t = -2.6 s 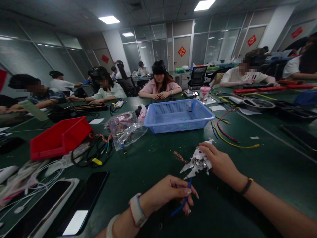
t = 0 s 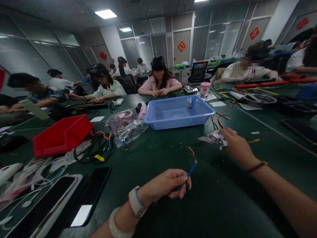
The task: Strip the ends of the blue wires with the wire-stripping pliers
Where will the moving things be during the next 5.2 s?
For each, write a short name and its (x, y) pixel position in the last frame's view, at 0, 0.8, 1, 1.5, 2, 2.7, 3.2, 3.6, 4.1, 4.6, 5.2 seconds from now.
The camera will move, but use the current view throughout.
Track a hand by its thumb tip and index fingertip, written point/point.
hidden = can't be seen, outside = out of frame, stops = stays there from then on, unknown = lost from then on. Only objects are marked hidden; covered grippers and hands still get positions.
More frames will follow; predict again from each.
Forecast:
blue wire with bare copper end: (188, 175) (184, 173) (184, 174) (184, 176) (185, 177) (186, 177) (188, 175) (176, 164) (179, 163) (178, 161) (177, 164)
wire-stripping pliers with white-wrapped handles: (216, 138) (198, 150) (197, 150) (195, 152) (195, 153) (202, 155) (203, 155) (201, 115) (196, 120) (196, 121) (201, 139)
left hand: (189, 177)/(191, 187) (188, 172)/(189, 177) (189, 172)/(190, 178) (190, 174)/(190, 180) (190, 175)/(191, 181) (190, 178)/(192, 185) (191, 178)/(194, 185) (180, 162)/(183, 166) (182, 164)/(185, 169) stops
right hand: (222, 140)/(216, 136) (209, 153)/(199, 141) (208, 153)/(198, 141) (208, 153)/(197, 142) (207, 149)/(199, 143) (208, 152)/(200, 151) (209, 165)/(209, 166) (205, 128)/(206, 124) (193, 121)/(190, 124) (192, 126)/(190, 126) (216, 147)/(203, 130)

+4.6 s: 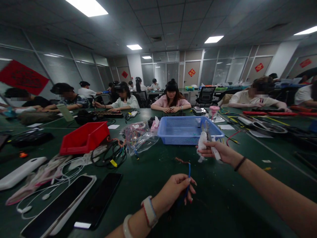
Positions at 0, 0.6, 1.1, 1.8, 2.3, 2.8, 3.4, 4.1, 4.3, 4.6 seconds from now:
blue wire with bare copper end: (189, 177) (189, 180) (187, 183) (187, 184) (189, 178) (186, 175) (181, 171) (181, 170) (180, 169) (178, 168)
wire-stripping pliers with white-wrapped handles: (207, 140) (212, 158) (210, 167) (208, 170) (214, 181) (208, 188) (204, 184) (205, 183) (206, 181) (205, 185)
left hand: (193, 179)/(195, 184) (194, 180)/(195, 186) (193, 181)/(192, 184) (193, 182)/(191, 185) (193, 181)/(195, 182) (189, 177)/(192, 182) (184, 173)/(186, 178) (184, 170)/(182, 181) (183, 171)/(183, 175) (179, 169)/(180, 175)
right hand: (203, 144)/(200, 144) (227, 168)/(214, 150) (224, 175)/(211, 159) (220, 178)/(210, 168) (211, 187)/(217, 194) (210, 197)/(215, 214) (208, 203)/(204, 204) (208, 201)/(204, 203) (209, 198)/(202, 199) (205, 198)/(197, 199)

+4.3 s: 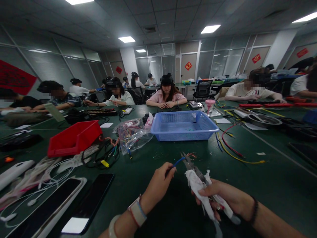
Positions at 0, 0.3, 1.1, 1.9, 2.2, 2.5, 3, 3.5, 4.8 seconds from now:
blue wire with bare copper end: (172, 167) (171, 166) (173, 165) (178, 173) (178, 173) (177, 173) (177, 176) (179, 178) (184, 200)
wire-stripping pliers with white-wrapped handles: (199, 178) (198, 182) (215, 153) (199, 166) (199, 166) (199, 165) (200, 166) stops
left hand: (176, 168)/(176, 172) (172, 166)/(173, 172) (174, 166)/(174, 175) (180, 173)/(180, 181) (180, 174)/(180, 181) (181, 174)/(181, 181) (182, 175)/(181, 183) (183, 177)/(182, 186) (191, 195)/(196, 192)
right hand: (200, 195)/(195, 196) (197, 195)/(190, 196) (211, 163)/(207, 158) (212, 172)/(200, 153) (213, 171)/(200, 153) (209, 167)/(201, 156) (209, 168)/(201, 158) (208, 167)/(203, 162) (215, 167)/(199, 157)

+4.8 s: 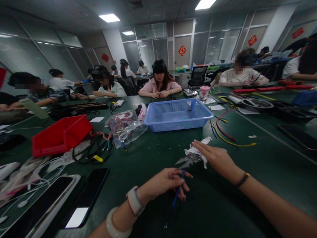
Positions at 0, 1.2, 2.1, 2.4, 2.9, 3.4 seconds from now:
blue wire with bare copper end: (179, 186) (186, 187) (181, 186) (181, 187) (183, 187) (184, 183)
left hand: (187, 181)/(191, 178) (192, 187)/(194, 183) (187, 181)/(193, 180) (187, 181)/(193, 182) (189, 182)/(194, 183) (189, 184)/(193, 179)
right hand: (210, 153)/(194, 144) (205, 153)/(198, 151) (205, 155)/(194, 145) (205, 153)/(196, 146) (209, 151)/(201, 148) (208, 160)/(193, 145)

